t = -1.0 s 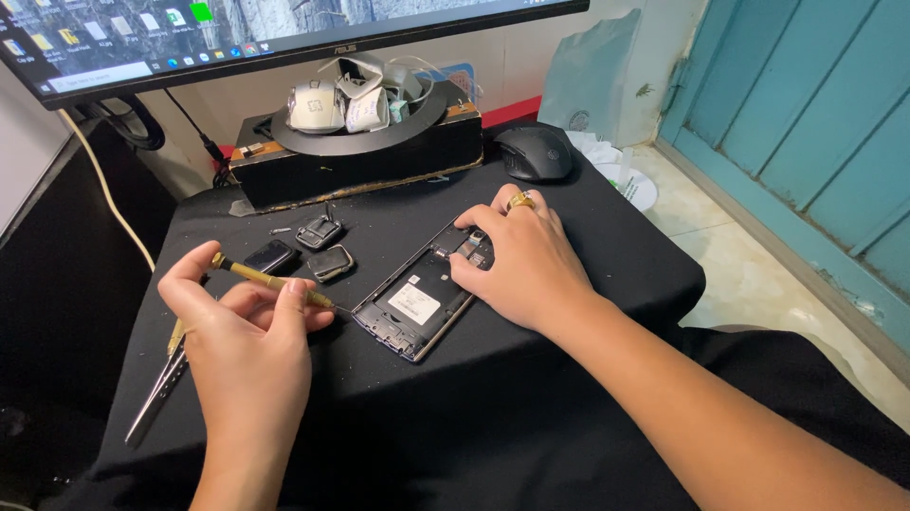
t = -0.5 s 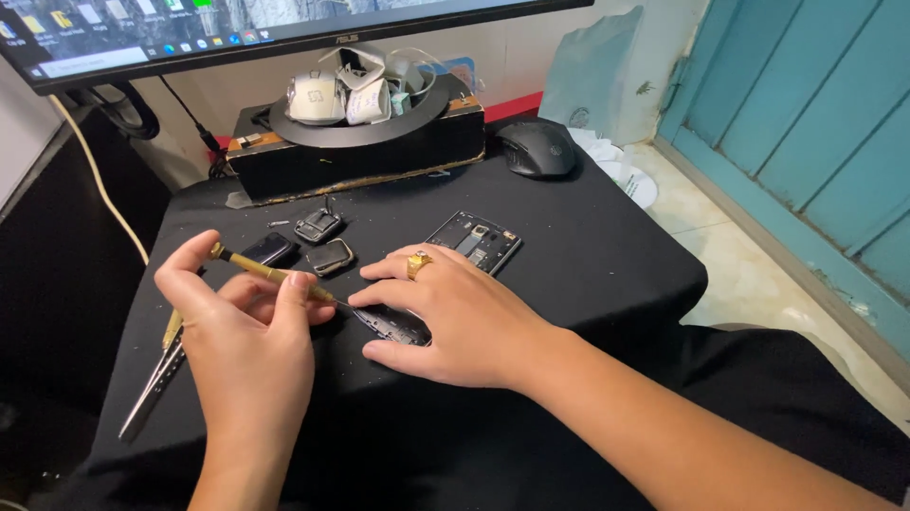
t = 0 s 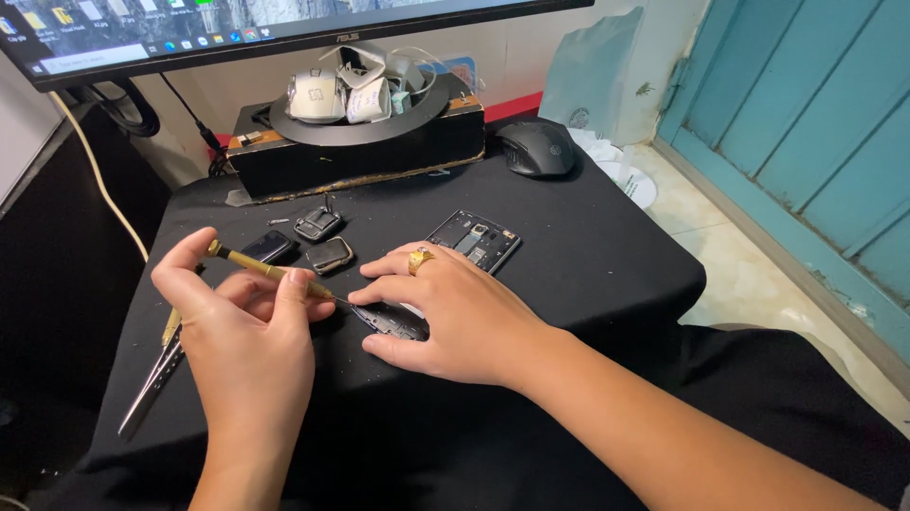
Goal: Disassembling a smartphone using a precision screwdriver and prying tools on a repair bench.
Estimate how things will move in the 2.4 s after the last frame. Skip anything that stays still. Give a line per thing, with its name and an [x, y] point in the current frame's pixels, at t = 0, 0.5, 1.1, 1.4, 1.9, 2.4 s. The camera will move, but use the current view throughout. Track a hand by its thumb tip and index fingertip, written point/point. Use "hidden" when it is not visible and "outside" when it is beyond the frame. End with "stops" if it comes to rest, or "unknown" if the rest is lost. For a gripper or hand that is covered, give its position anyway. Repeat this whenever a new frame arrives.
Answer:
gold precision screwdriver: [276, 275] [275, 276] [276, 274] [289, 271] [321, 258] [329, 255]
left hand: [290, 276]/[224, 243] [291, 277]/[223, 243] [291, 276]/[222, 243] [305, 276]/[248, 226] [316, 255]/[306, 198] [330, 261]/[314, 195]

